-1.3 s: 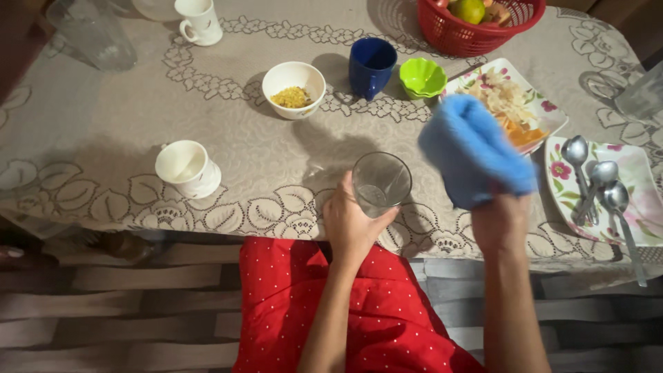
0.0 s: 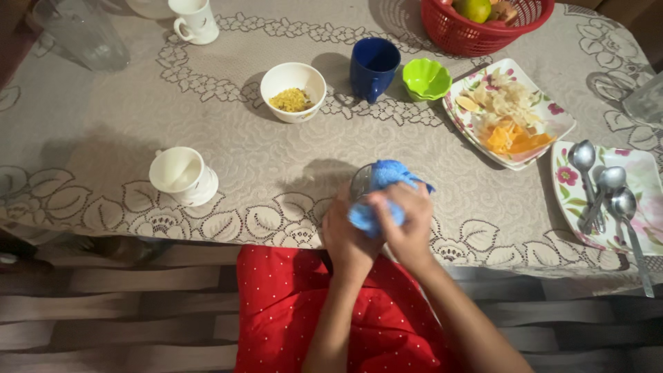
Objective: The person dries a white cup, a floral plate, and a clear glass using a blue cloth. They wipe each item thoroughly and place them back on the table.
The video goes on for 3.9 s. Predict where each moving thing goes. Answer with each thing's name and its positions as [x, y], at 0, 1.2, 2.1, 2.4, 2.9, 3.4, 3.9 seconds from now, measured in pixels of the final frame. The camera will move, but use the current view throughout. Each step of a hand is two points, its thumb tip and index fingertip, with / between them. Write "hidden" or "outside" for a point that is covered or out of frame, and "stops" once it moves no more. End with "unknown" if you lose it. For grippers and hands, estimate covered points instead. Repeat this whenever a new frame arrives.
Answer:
blue cloth: [385, 193] [389, 181] [380, 191] [374, 186] [374, 189] [381, 187] [365, 201]
left hand: [385, 212]/[353, 199] [396, 215]/[343, 175] [392, 218]/[345, 181] [391, 220]/[344, 180] [390, 222]/[344, 187] [392, 223]/[343, 182] [397, 220]/[345, 185]
right hand: [374, 194]/[369, 199] [376, 164]/[391, 174] [367, 196]/[378, 168] [379, 208]/[377, 195] [369, 207]/[377, 158] [378, 203]/[404, 145] [369, 205]/[359, 198]

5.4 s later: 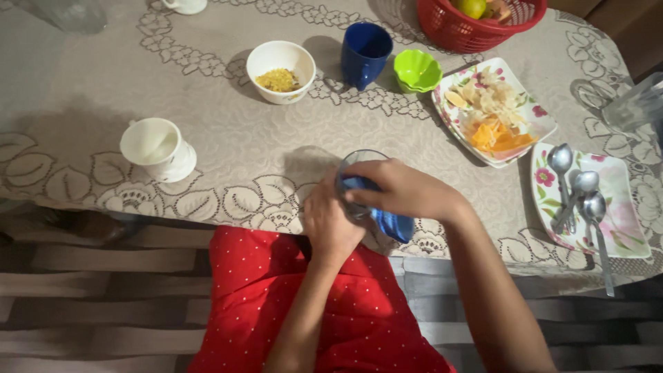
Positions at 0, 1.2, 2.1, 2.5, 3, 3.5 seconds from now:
blue cloth: [378, 210] [360, 185] [370, 178] [363, 181] [370, 178] [358, 183]
left hand: [362, 196]/[336, 168] [385, 210]/[341, 168] [384, 207]/[340, 168] [393, 210]/[340, 167] stops
right hand: [351, 201]/[341, 178] [378, 197]/[361, 181] [381, 179]/[371, 161] [378, 179]/[370, 168] [371, 187]/[360, 167] [372, 182]/[363, 171]

